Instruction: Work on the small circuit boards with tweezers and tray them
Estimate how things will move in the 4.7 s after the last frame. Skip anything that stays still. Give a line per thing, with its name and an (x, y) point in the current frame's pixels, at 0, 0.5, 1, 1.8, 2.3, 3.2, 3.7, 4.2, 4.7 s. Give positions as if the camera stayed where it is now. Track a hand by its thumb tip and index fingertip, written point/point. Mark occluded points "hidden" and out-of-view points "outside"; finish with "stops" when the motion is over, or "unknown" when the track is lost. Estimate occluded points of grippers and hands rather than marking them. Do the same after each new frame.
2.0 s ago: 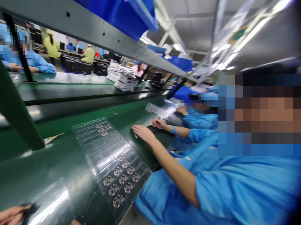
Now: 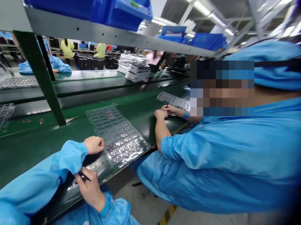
black tweezers: (83, 176) (82, 173) (101, 175) (76, 174) (78, 173) (91, 166) (85, 175) stops
small circuit board: (111, 148) (110, 144) (95, 155) (62, 180) (67, 184) (61, 179) (68, 195) stops
left hand: (101, 148)/(101, 149) (112, 140)/(111, 137) (88, 154)/(90, 153) (61, 164)/(64, 157) (67, 174)/(68, 174) (61, 171)/(61, 175) (67, 187)/(65, 190) stops
right hand: (75, 174)/(72, 178) (72, 172)/(72, 174) (86, 177)/(89, 163) (61, 183)/(67, 174) (63, 180)/(70, 173) (86, 164)/(84, 161) (75, 176)/(82, 177) (74, 176)/(82, 179) (76, 174)/(83, 177)

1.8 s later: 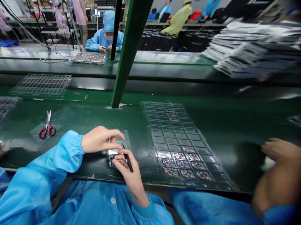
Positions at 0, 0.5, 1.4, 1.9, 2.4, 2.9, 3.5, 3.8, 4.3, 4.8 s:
black tweezers: (127, 159) (130, 160) (143, 161) (132, 164) (132, 164) (135, 164) stops
small circuit board: (113, 156) (114, 161) (109, 152) (111, 167) (111, 168) (111, 168) (113, 164) stops
left hand: (122, 146)/(123, 139) (117, 154)/(117, 154) (112, 148)/(110, 150) (114, 163)/(112, 165) (114, 163)/(112, 165) (114, 163)/(112, 165) (117, 159)/(114, 161) stops
right hand: (113, 159)/(118, 154) (116, 158)/(121, 155) (139, 156)/(132, 150) (123, 160)/(127, 164) (122, 159)/(127, 165) (125, 159)/(129, 164) stops

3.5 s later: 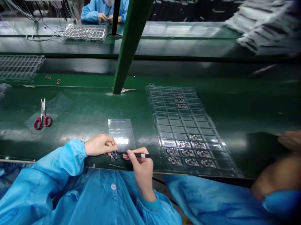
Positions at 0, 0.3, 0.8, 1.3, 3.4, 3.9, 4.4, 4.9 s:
black tweezers: (137, 155) (137, 155) (137, 154) (137, 155) (133, 154) (133, 157) (135, 161) (181, 170)
small circuit board: (114, 155) (114, 155) (114, 155) (114, 156) (73, 81) (52, 75) stops
small circuit board: (172, 152) (172, 152) (172, 152) (172, 152) (172, 152) (172, 152) (172, 152) (144, 148)
left hand: (118, 150)/(115, 151) (118, 149)/(116, 151) (119, 149)/(116, 151) (117, 150)/(116, 151) (77, 76)/(76, 78) (152, 119)/(152, 121) (157, 141)/(160, 142) (161, 131)/(169, 139)
right hand: (128, 149)/(132, 153) (127, 149)/(131, 152) (128, 149)/(131, 152) (127, 148)/(131, 153) (127, 150)/(125, 147) (125, 152)/(120, 151) (124, 158)/(123, 158) (155, 161)/(174, 148)

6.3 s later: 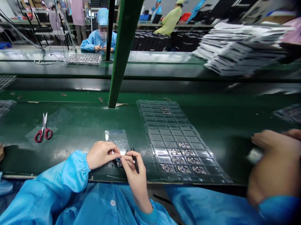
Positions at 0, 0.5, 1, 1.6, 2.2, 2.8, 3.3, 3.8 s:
black tweezers: (135, 161) (135, 163) (133, 167) (129, 164) (129, 163) (133, 165) stops
small circuit board: (119, 161) (118, 160) (107, 171) (108, 172) (108, 173) (111, 168) stops
left hand: (119, 155)/(119, 157) (119, 154)/(117, 156) (110, 163)/(106, 165) (111, 164)/(108, 166) (111, 164)/(108, 166) (114, 161)/(112, 162) stops
right hand: (121, 158)/(126, 156) (129, 158)/(128, 154) (124, 161)/(123, 162) (119, 160)/(123, 165) (120, 159)/(124, 164) (125, 159)/(128, 163) stops

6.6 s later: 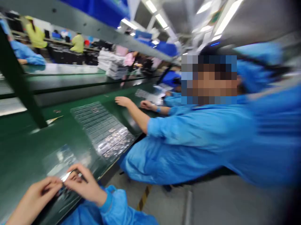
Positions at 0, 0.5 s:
left hand: (63, 185)/(62, 187) (61, 187)/(66, 181)

